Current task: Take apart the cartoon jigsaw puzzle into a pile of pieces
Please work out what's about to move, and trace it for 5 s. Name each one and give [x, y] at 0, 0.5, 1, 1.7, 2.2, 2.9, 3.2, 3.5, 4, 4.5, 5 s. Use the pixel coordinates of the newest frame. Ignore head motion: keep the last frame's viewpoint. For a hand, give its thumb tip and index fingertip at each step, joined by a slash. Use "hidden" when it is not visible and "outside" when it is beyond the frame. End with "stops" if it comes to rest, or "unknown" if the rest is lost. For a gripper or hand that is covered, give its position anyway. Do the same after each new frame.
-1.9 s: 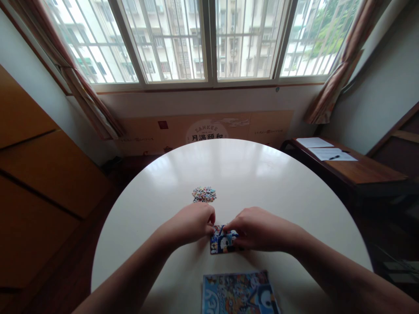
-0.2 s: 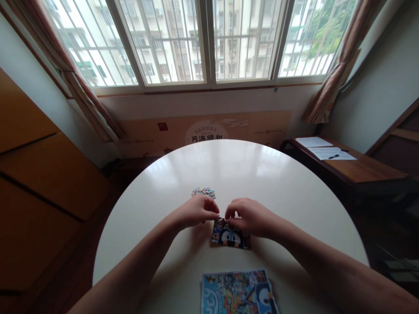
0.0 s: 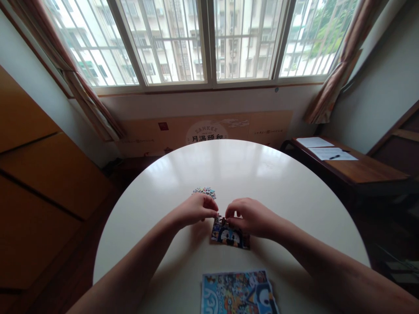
blue cartoon jigsaw puzzle section: [230, 233] [231, 233] [231, 233] [230, 233] [232, 233] [232, 229] [231, 227] [229, 224] stops
left hand: [218, 216]/[217, 215] [214, 218]/[217, 218] [211, 221]/[218, 223] [211, 222]/[219, 221] [197, 191]/[199, 191] [220, 207]/[221, 210] [222, 212]/[223, 216] [221, 210]/[221, 215] [221, 208]/[217, 214] stops
right hand: [230, 220]/[228, 222] [230, 220]/[227, 222] [231, 220]/[228, 223] [231, 220]/[227, 223] [231, 220]/[227, 222] [232, 216]/[225, 217] [231, 215]/[227, 214] stops

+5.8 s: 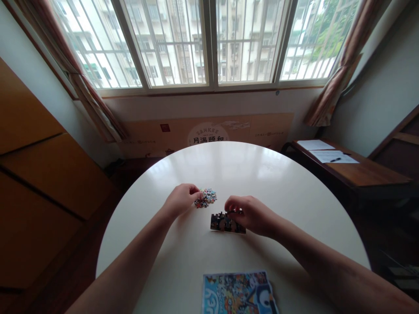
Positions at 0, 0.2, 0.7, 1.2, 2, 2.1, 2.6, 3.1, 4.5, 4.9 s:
blue cartoon jigsaw puzzle section: [228, 222] [230, 221] [226, 219] [225, 213] [224, 214] [224, 214] [226, 212] [226, 219] stops
small jigsaw piece: hidden hidden hidden hidden [220, 205] [219, 205] [204, 191] hidden hidden hidden
left hand: [201, 193]/[199, 197] [202, 189]/[202, 191] [224, 208]/[223, 212] [224, 202]/[222, 208] [225, 204]/[215, 209] [225, 204]/[214, 208] [206, 190]/[204, 194] [201, 189]/[198, 194] [210, 193]/[207, 199] [200, 193]/[198, 199]
right hand: [232, 216]/[226, 213] [235, 215]/[224, 212] [229, 214]/[226, 208] [228, 211]/[223, 196] [230, 213]/[224, 206] [230, 213]/[227, 211] [232, 210]/[227, 207] [229, 216]/[223, 200] [228, 209]/[231, 197] [226, 209]/[231, 198]

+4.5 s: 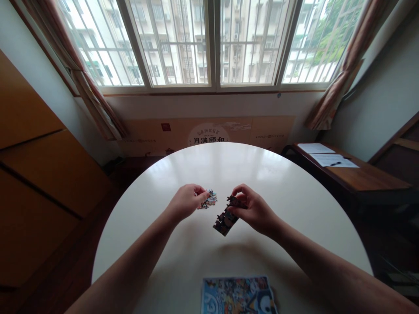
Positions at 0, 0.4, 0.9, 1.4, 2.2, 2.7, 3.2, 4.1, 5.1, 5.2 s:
blue cartoon jigsaw puzzle section: [229, 216] [230, 219] [228, 222] [226, 224] [245, 197] [245, 190] [246, 190] [236, 201] [224, 214] [223, 214]
small jigsaw piece: hidden hidden [228, 204] [228, 205] [233, 212] [230, 218] [227, 206] [214, 201] hidden hidden
left hand: [211, 194]/[208, 200] [201, 193]/[198, 200] [223, 198]/[222, 204] [226, 202]/[224, 208] [217, 202]/[223, 202] [228, 217]/[230, 218] [222, 202]/[224, 206] [215, 193]/[216, 197] [228, 209]/[227, 207] [228, 208]/[225, 211]
right hand: [229, 210]/[232, 199] [227, 210]/[232, 199] [228, 215]/[225, 196] [228, 217]/[222, 193] [247, 186]/[247, 169] [248, 181]/[250, 168] [248, 180]/[251, 168] [237, 192]/[238, 184] [229, 199]/[233, 207] [228, 200]/[232, 208]

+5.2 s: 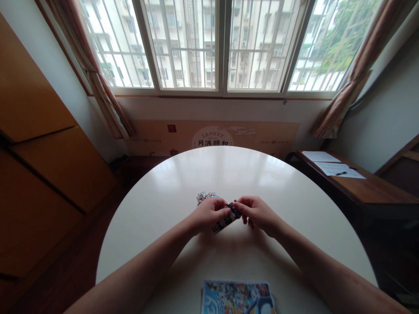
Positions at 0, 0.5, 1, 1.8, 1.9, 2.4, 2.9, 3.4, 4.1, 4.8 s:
blue cartoon jigsaw puzzle section: [226, 217] [224, 218] [223, 218] [223, 218] [223, 218] [222, 220] [223, 221] [222, 220] [222, 220] [220, 233]

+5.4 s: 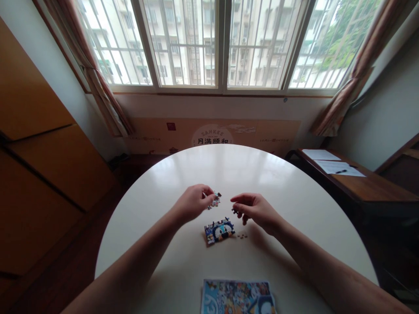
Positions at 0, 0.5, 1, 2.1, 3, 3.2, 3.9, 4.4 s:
small jigsaw piece: [218, 195] [195, 199] hidden hidden hidden hidden hidden hidden
small patterned jigsaw piece: [242, 235] [242, 235] [242, 235] [242, 235] [241, 235] [244, 228] [230, 213] hidden
left hand: [215, 197]/[214, 201] [196, 199]/[192, 203] [198, 192]/[196, 196] [188, 200]/[188, 200] [190, 203]/[192, 205] [193, 195]/[195, 197] [228, 216]/[230, 213] [193, 200]/[192, 198]
right hand: [231, 206]/[229, 203] [233, 204]/[232, 201] [234, 203]/[233, 200] [246, 236]/[238, 229] [250, 234]/[244, 235] [249, 226]/[247, 230] [231, 213]/[232, 218] [237, 214]/[233, 215]

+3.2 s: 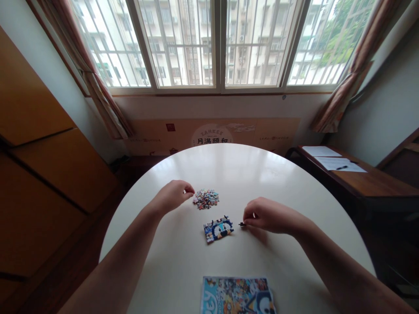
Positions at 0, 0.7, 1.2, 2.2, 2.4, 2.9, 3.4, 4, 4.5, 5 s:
blue cartoon jigsaw puzzle section: [219, 229] [219, 229] [219, 229] [219, 231] [218, 229] [219, 227] [221, 225] [220, 220] [221, 219] [222, 225]
small patterned jigsaw piece: [243, 226] [229, 211] hidden hidden hidden hidden hidden hidden hidden hidden
left hand: [193, 195]/[195, 197] [227, 215]/[228, 211] [192, 199]/[191, 197] [220, 223]/[221, 223] [220, 221]/[220, 222] [215, 211]/[212, 213] [207, 220]/[210, 223] [213, 211]/[208, 215] [213, 215]/[205, 217] [212, 217]/[212, 219]
right hand: [248, 224]/[246, 228] [229, 212]/[231, 217] [236, 213]/[232, 213] [230, 220]/[225, 221] [230, 220]/[223, 215] [231, 222]/[227, 220] [234, 221]/[230, 218] [235, 219]/[231, 219] [234, 216]/[230, 218] [231, 212]/[229, 211]

